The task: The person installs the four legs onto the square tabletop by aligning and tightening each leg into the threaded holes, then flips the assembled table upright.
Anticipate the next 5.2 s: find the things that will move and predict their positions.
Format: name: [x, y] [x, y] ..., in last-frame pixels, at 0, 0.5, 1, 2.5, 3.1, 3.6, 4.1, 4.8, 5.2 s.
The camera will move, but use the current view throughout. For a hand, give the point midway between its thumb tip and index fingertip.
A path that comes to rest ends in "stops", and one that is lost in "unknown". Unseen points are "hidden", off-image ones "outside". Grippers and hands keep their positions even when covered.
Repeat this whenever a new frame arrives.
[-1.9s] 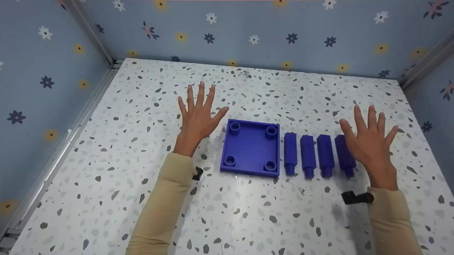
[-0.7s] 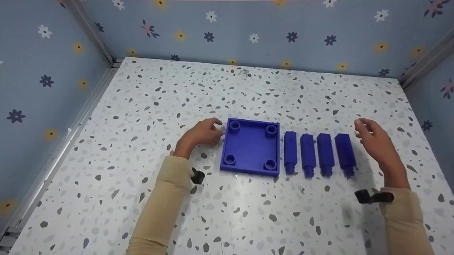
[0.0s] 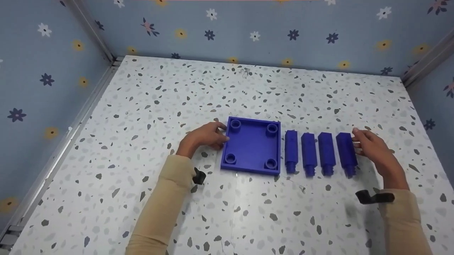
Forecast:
purple square table leg with threaded end: [346, 153] [346, 153] [349, 153] [329, 129] [311, 122] [294, 118] [280, 116] [260, 117] [248, 115]
right hand: [347, 127] [340, 136] [344, 135] [328, 112] [313, 105] [297, 102] [282, 100] [262, 103] [250, 102]

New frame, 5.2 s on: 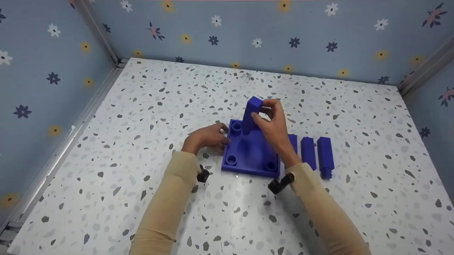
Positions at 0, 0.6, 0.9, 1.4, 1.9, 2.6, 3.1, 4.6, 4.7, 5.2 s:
purple square table leg with threaded end: [250, 117] [244, 115] [241, 114] [239, 117] stops
right hand: [252, 105] [245, 103] [242, 103] [239, 106] [238, 106] [234, 98] stops

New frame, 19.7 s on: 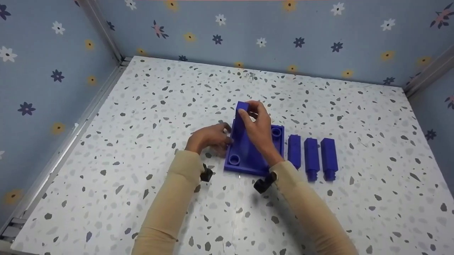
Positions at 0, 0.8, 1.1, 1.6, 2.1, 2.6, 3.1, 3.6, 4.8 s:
right hand: [238, 103] [238, 103] [237, 103] [238, 103] [238, 104] [249, 107] [261, 112] [271, 117] [302, 124]

